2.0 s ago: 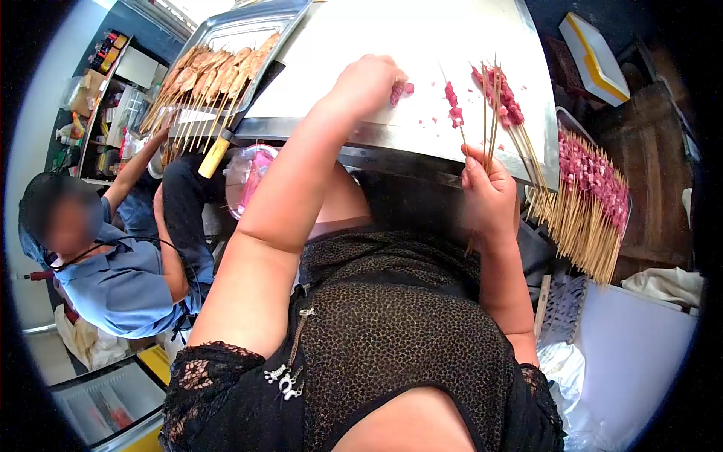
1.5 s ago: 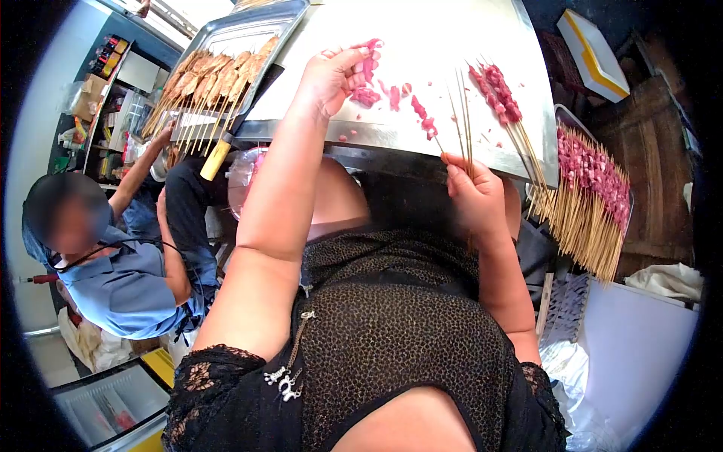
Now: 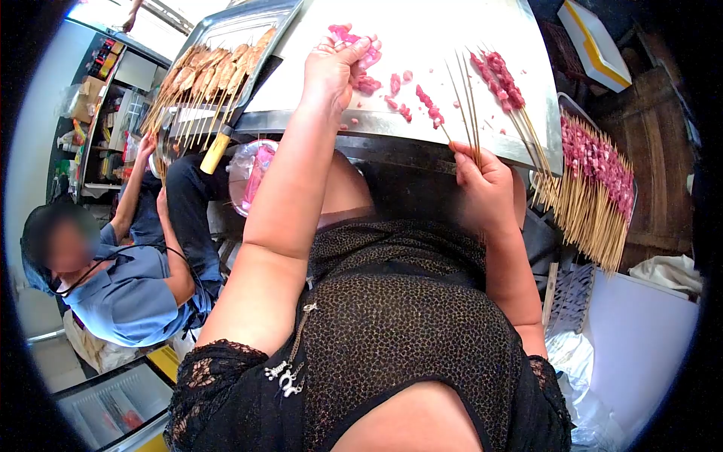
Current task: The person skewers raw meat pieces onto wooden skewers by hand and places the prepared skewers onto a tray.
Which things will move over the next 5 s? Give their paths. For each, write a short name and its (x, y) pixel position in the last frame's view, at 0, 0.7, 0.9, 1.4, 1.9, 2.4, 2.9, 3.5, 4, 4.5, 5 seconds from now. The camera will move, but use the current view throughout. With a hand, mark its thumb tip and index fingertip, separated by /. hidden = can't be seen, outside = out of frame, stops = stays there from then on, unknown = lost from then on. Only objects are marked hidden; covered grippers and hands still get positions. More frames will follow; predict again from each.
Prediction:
wooden skewer with raw meat: (432, 110) (426, 116) (427, 115) (437, 107) (428, 115) (433, 118) (427, 123) (430, 123) stops
bunch of bare wooden skewers: (472, 127) (466, 133) (466, 132) (477, 124) (469, 136) (474, 136) (465, 135) stops
strip of raw meat: (355, 43) (361, 46) (367, 48) (398, 60) (373, 53) (376, 53) (394, 61) (385, 62) (362, 56) (364, 55) (375, 58)
left hand: (364, 41)/(354, 29) (370, 44)/(363, 32) (375, 46)/(373, 37) (401, 66)/(412, 76) (383, 47)/(391, 50) (375, 48)/(392, 50) (389, 53)/(402, 58) (372, 55)/(387, 52) (348, 45)/(363, 45) (368, 55)/(373, 54) (383, 61)/(388, 54)

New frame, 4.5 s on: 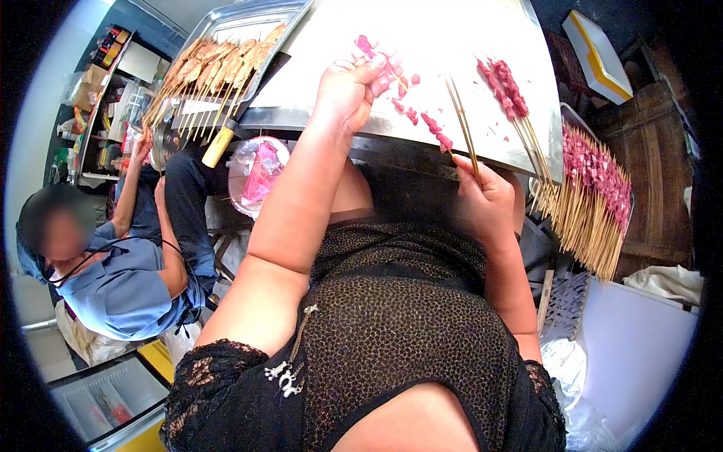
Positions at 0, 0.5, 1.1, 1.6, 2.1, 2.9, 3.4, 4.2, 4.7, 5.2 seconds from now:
wooden skewer with raw meat: (437, 132) (438, 131) (436, 125) (429, 125) (422, 124) (428, 124) (437, 126) (434, 126) (432, 129) (432, 121)
bunch of bare wooden skewers: (469, 145) (469, 144) (474, 136) (464, 142) (464, 143) (467, 136) (472, 137) (468, 137) (475, 138) (475, 130)
strip of raw meat: (376, 56) (387, 60) (395, 61) (393, 63) (404, 65) (393, 69) (400, 70) (393, 69) (398, 74) (416, 87)
left hand: (380, 57)/(384, 55) (395, 63)/(399, 57) (397, 59)/(408, 55) (385, 56)/(400, 51) (399, 61)/(416, 59) (378, 44)/(388, 42) (383, 47)/(401, 47) (374, 50)/(392, 51) (381, 54)/(400, 55) (399, 63)/(416, 63)
right hand: (461, 170)/(458, 157) (461, 169)/(459, 158) (458, 165)/(452, 154) (450, 166)/(444, 153) (440, 168)/(430, 157) (452, 168)/(446, 155) (463, 166)/(458, 153) (459, 166)/(457, 152) (456, 168)/(448, 158) (454, 161)/(444, 151)

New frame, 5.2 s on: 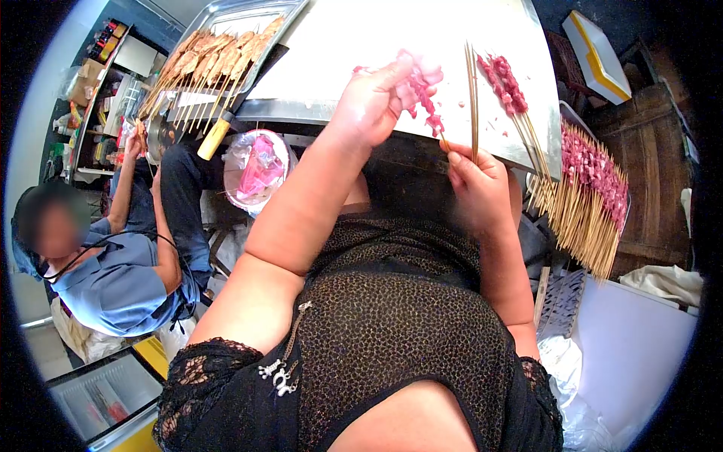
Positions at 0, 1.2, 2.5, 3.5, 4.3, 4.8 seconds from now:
wooden skewer with raw meat: (432, 114) (438, 95) (501, 105) (501, 105) (501, 105) hidden
wooden skewer with raw meat: hidden hidden hidden (429, 130) (419, 111) (451, 106)
bunch of bare wooden skewers: (474, 124) (485, 133) (472, 151) (466, 128) (460, 128) (487, 115)
strip of raw meat: (416, 79) (424, 62) hidden hidden hidden hidden
small piece of raw meat: hidden hidden (400, 53) (376, 50) (391, 57) (446, 94)
left hand: (400, 55)/(417, 56) (344, 30)/(384, 32) (395, 56)/(397, 64) (366, 45)/(379, 48) (387, 58)/(402, 59) (383, 76)/(384, 69)
right hand: (453, 154)/(443, 145) (463, 155)/(453, 144) (464, 182)/(443, 189) (452, 163)/(446, 153) (445, 159)/(440, 148) (467, 148)/(463, 138)

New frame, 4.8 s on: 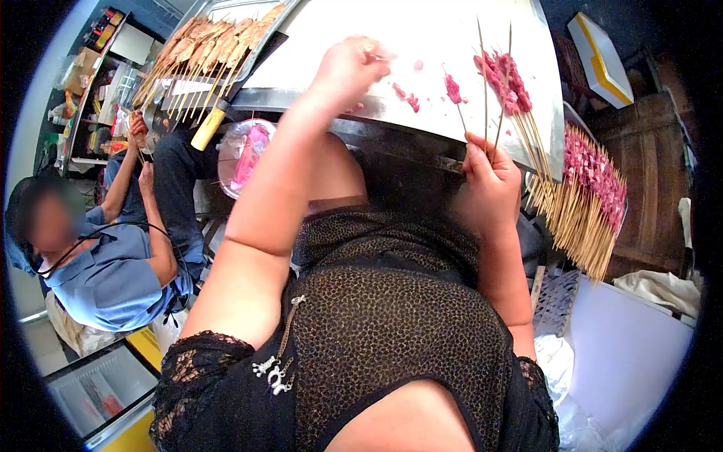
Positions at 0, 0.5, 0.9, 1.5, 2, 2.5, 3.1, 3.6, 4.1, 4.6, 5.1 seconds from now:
wooden skewer with raw meat: (456, 102) (445, 109) (429, 108) (447, 106) (432, 109) (431, 119) (431, 117) (435, 108) stops
bunch of bare wooden skewers: (493, 113) (483, 118) (468, 121) (483, 115) (469, 120) (469, 128) (469, 125) (474, 114) (475, 118) stops
small piece of raw meat: (452, 89) (442, 100) (426, 101) (443, 97) (428, 99) (427, 111) (427, 108) (430, 100) stops
strip of raw meat: hidden (368, 31) (384, 40) (370, 26) (381, 35) (375, 36) (380, 34) (392, 38) (388, 42) (393, 41) (407, 49)
left hand: (387, 68)/(388, 61) (364, 32)/(366, 34) (368, 34)/(380, 38) (369, 28)/(373, 23) (368, 29)/(382, 31) (373, 30)/(379, 28) (385, 37)/(388, 30) (398, 40)/(409, 42) (384, 33)/(398, 36) (393, 33)/(406, 37) (410, 53)/(424, 52)
right hand: (471, 147)/(467, 136) (462, 153)/(457, 142) (453, 152)/(447, 143) (466, 150)/(462, 139) (454, 154)/(449, 142) (454, 163)/(449, 152) (452, 161)/(448, 152) (459, 153)/(454, 143) (460, 158)/(456, 148) (462, 155)/(458, 145) (458, 154)/(451, 145)

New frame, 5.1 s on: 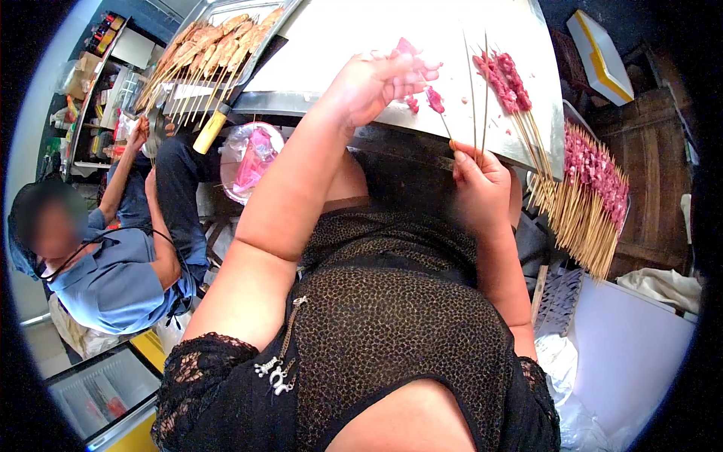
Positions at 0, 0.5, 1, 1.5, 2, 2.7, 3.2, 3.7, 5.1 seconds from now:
wooden skewer with raw meat: (438, 108) (431, 116) (430, 111) (421, 56) (468, 70) (428, 97) (427, 97) (424, 81) (421, 96)
bunch of bare wooden skewers: (479, 119) (472, 122) (471, 120) (472, 78) (511, 92) (473, 114) (473, 113) (471, 95) (471, 114)
small piece of raw meat: (435, 101) (428, 110) (427, 104) (447, 87) (468, 70) (429, 98) (428, 98) (424, 81) (424, 99)
strip of raw meat: (406, 51) (390, 50) (398, 51) (404, 24) (456, 42) (415, 77) (412, 78) hidden (409, 78)
strip of raw meat: hidden hidden hidden hidden hidden (390, 36) (386, 41) (406, 44) (382, 37)
left hand: (408, 54)/(423, 53) (381, 41)/(397, 44) (387, 45)/(404, 46) outside/(397, 4) (417, 60)/(412, 59) (380, 30)/(391, 27) (380, 31)/(386, 24) (401, 35)/(412, 28) (371, 30)/(388, 31)
right hand: (458, 154)/(451, 145) (454, 162)/(449, 151) (453, 158)/(447, 147) (444, 107)/(434, 99) (486, 124)/(479, 115) (456, 150)/(450, 140) (456, 149)/(450, 140) (451, 136)/(442, 128) (453, 151)/(445, 142)

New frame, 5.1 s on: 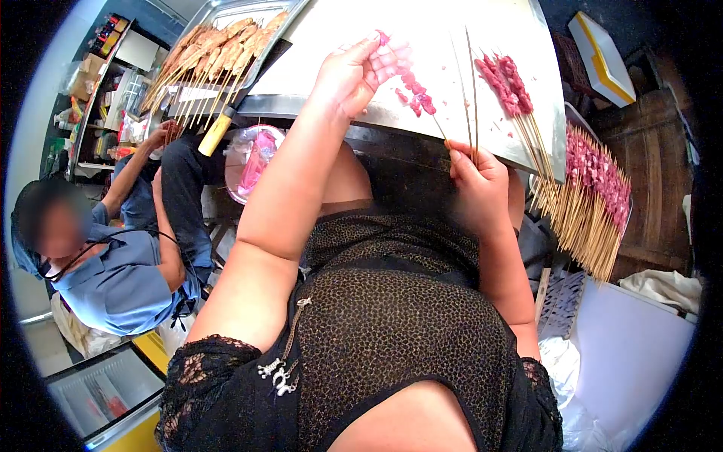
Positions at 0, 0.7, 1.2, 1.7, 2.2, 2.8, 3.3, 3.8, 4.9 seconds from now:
wooden skewer with raw meat: (424, 99) (430, 99) (426, 102) (434, 104) (419, 89) (425, 100) (437, 102) (459, 105) (537, 102)
bunch of bare wooden skewers: (472, 118) (476, 117) (470, 117) (480, 119) (465, 123) (460, 121) (480, 126) (481, 126) (589, 187)
small piece of raw meat: (426, 103) (430, 99) (426, 102) (435, 105) (415, 83) hidden hidden hidden hidden
strip of raw meat: (384, 42) (403, 57) (401, 57) (394, 50) (390, 50) (412, 50) (427, 46) (446, 42) (497, 57)
left hand: (373, 35)/(390, 36) (394, 52)/(414, 56) (399, 51)/(410, 52) (387, 42)/(404, 44) (387, 41)/(402, 39) (413, 43)/(428, 53) (425, 47)/(437, 58) (441, 31)/(471, 48) (385, 35)/(390, 22)
right hand: (455, 154)/(447, 145) (461, 149)/(453, 140) (456, 155)/(450, 145) (465, 157)/(459, 146) (454, 149)/(450, 137) (444, 161)/(436, 149) (460, 161)/(452, 148) (473, 173)/(465, 155) (577, 202)/(576, 206)

